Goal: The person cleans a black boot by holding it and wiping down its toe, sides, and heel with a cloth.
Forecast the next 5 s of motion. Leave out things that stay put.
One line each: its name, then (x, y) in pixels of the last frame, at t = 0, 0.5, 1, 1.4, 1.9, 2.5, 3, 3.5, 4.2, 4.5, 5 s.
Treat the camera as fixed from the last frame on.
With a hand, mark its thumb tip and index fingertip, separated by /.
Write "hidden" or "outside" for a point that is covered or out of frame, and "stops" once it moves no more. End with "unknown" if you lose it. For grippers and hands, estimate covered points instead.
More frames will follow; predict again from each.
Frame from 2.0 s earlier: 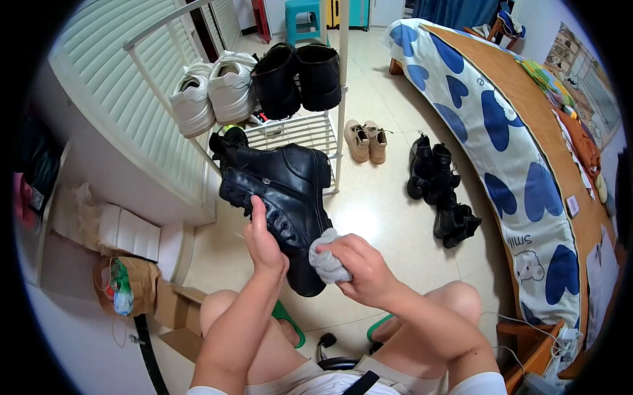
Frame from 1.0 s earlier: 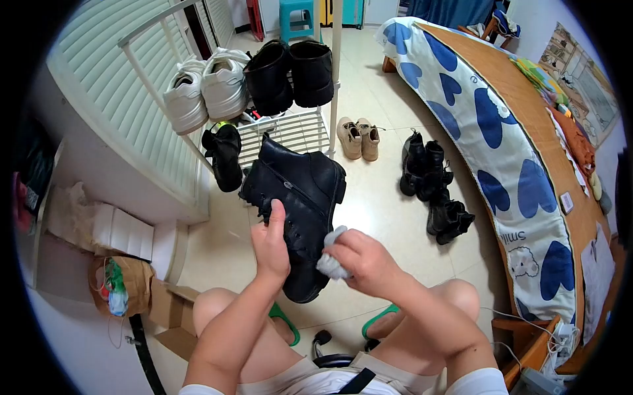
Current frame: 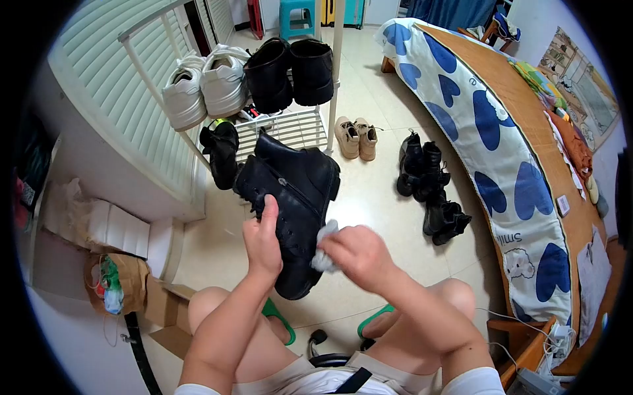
black leather boot: (293, 205) (302, 212) (293, 205) (302, 207) (300, 206) (300, 207) (314, 212) (324, 213) (319, 211) (291, 198) (282, 202)
gray cleaning cloth: (324, 249) (332, 237) (320, 266) (360, 226) (337, 250) (319, 268) (314, 261) (324, 253) (325, 263) (334, 264) (323, 274)
left hand: (266, 195)/(290, 210) (275, 197)/(299, 213) (266, 195)/(287, 211) (266, 194)/(295, 198) (268, 198)/(292, 200) (270, 196)/(296, 201) (297, 208)/(315, 229) (298, 209)/(319, 245) (289, 202)/(317, 222) (251, 186)/(289, 187) (241, 197)/(268, 183)
right hand: (332, 258)/(326, 248) (336, 248)/(331, 239) (326, 283)/(322, 274) (362, 233)/(356, 214) (344, 255)/(340, 246) (325, 280)/(317, 266) (326, 259)/(317, 245) (326, 258)/(326, 233) (330, 271)/(325, 245) (332, 275)/(330, 246) (326, 279)/(317, 239)

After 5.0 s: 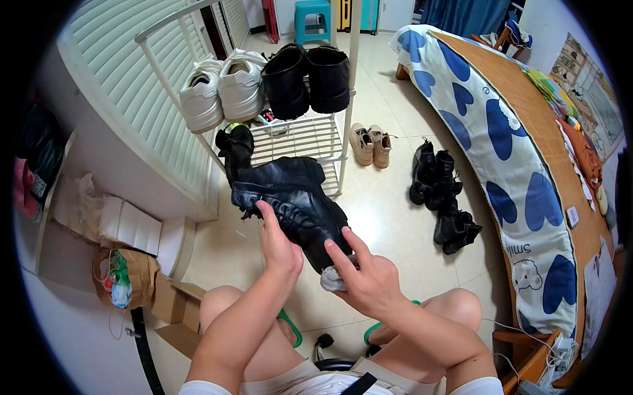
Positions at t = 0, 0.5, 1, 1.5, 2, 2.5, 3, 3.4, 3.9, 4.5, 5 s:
black leather boot: (297, 207) (299, 214) (337, 230) (382, 250) (363, 237) (350, 248) (355, 250) (361, 245) (354, 240) (348, 241) (338, 236)
gray cleaning cloth: (333, 279) (337, 278) (385, 246) (434, 229) (433, 206) (361, 223) (362, 216) (390, 196) (403, 188) (373, 213) (362, 233)
left hand: (256, 201)/(283, 188) (256, 205)/(288, 197) (306, 212)/(330, 220) (356, 268)/(343, 220) (343, 263)/(341, 239) (343, 257)/(345, 232) (340, 259)/(341, 236) (341, 259)/(343, 235) (338, 254)/(337, 232) (340, 256)/(341, 249) (331, 247)/(331, 243)
right hand: (336, 284)/(329, 245) (343, 268)/(329, 244) (364, 266)/(375, 222) (411, 257)/(420, 201) (426, 194)/(436, 169) (367, 235)/(361, 200) (364, 226)/(371, 203) (393, 206)/(400, 185) (402, 191)/(413, 178) (372, 225)/(377, 206) (359, 245)/(369, 226)

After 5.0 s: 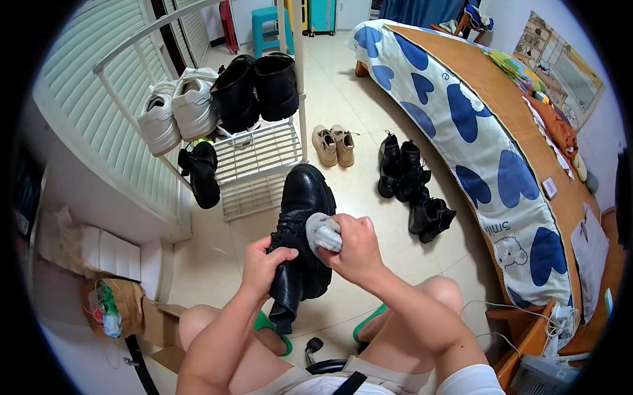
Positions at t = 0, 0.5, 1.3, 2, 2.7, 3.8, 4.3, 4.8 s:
black leather boot: (300, 240) (292, 230) (318, 262) (305, 227) (301, 239) (313, 242) (308, 246) (319, 257)
gray cleaning cloth: (323, 234) (311, 250) (316, 212) (305, 247) (360, 222) (335, 210) (348, 203) (359, 186)
left hand: (294, 252)/(294, 248) (287, 241)/(288, 233) (287, 229)/(308, 245) (270, 217)/(293, 231) (260, 216)/(299, 219) (275, 221)/(308, 229) (266, 224)/(300, 232) (282, 238)/(304, 250)
right hand: (323, 247)/(330, 227) (310, 265)/(316, 240) (315, 223)/(324, 207) (304, 262)/(305, 244) (351, 229)/(352, 223) (332, 222)/(341, 200) (339, 209)/(351, 195) (352, 186)/(358, 178)

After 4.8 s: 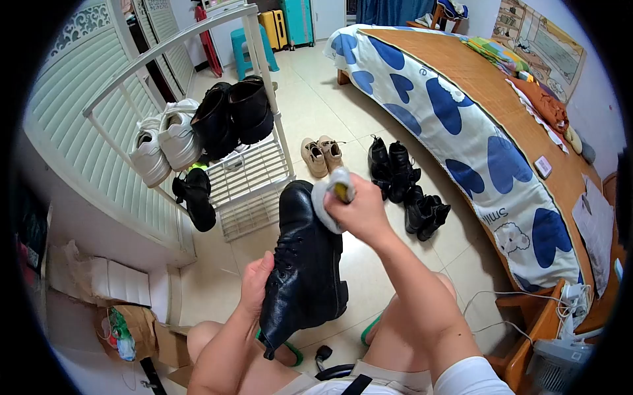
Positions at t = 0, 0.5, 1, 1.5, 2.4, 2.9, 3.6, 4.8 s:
black leather boot: (305, 267) (313, 258) (303, 241) (303, 243) (302, 271) (294, 272) (296, 281) (312, 287)
gray cleaning cloth: (333, 196) (367, 207) (327, 251) (331, 252) (342, 219) (297, 269) (298, 274) (335, 233)
left hand: (268, 252)/(290, 261) (289, 266)/(301, 259) (308, 270)/(293, 245) (314, 277)/(304, 251) (298, 262)/(294, 238) (299, 263)/(275, 227) (305, 271)/(289, 237) (313, 276)/(295, 241)
right hand: (325, 197)/(332, 188) (359, 209)/(353, 195) (299, 257)/(328, 261) (316, 257)/(326, 256) (320, 233)/(324, 215) (301, 266)/(290, 250) (302, 273)/(291, 260) (330, 224)/(323, 213)

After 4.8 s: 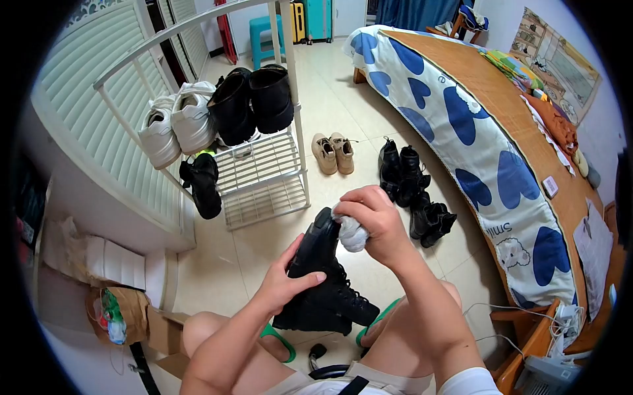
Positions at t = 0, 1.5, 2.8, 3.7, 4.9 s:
black leather boot: (320, 286) (322, 280) (313, 291) (282, 276) (342, 268)
gray cleaning cloth: (351, 233) (354, 238) (369, 255) (339, 256) (382, 311)
left hand: (324, 275)/(306, 237) (322, 283)/(306, 232) (281, 293)/(306, 254) (239, 252)/(286, 219) (263, 240)/(324, 228)
right hand: (347, 224)/(342, 212) (336, 230)/(340, 215) (337, 239)/(343, 218) (323, 245)/(322, 231) (370, 293)/(367, 274)

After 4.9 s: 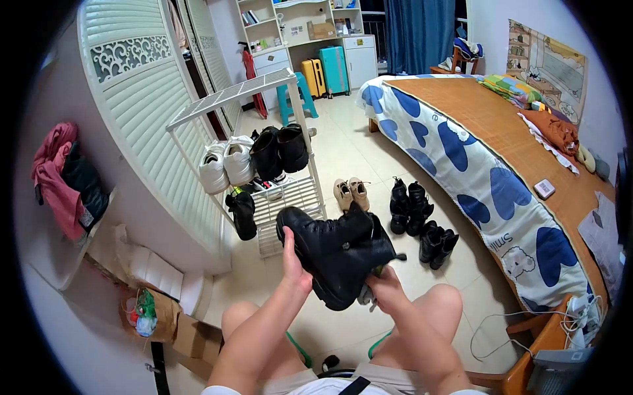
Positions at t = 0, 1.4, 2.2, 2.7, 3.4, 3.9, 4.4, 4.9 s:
black leather boot: (334, 253) (282, 256) (312, 245) (303, 247) (293, 250) (293, 248) (294, 245) (303, 244)
gray cleaning cloth: (369, 292) (330, 293) (359, 269) (360, 269) (333, 283) (335, 285) (338, 284) (352, 271)
left hand: (282, 227)/(322, 226) (241, 256)/(259, 246) (308, 261)/(312, 254) (309, 258)/(311, 253) (302, 257)/(297, 255) (302, 254)/(296, 254) (297, 253)/(294, 252) (295, 252)/(307, 251)
right hand: (357, 275)/(357, 263) (323, 293)/(319, 279) (340, 268)/(353, 261) (347, 266)/(354, 263) (326, 281)/(328, 273) (325, 282)/(334, 278) (327, 285)/(336, 280) (346, 273)/(346, 263)

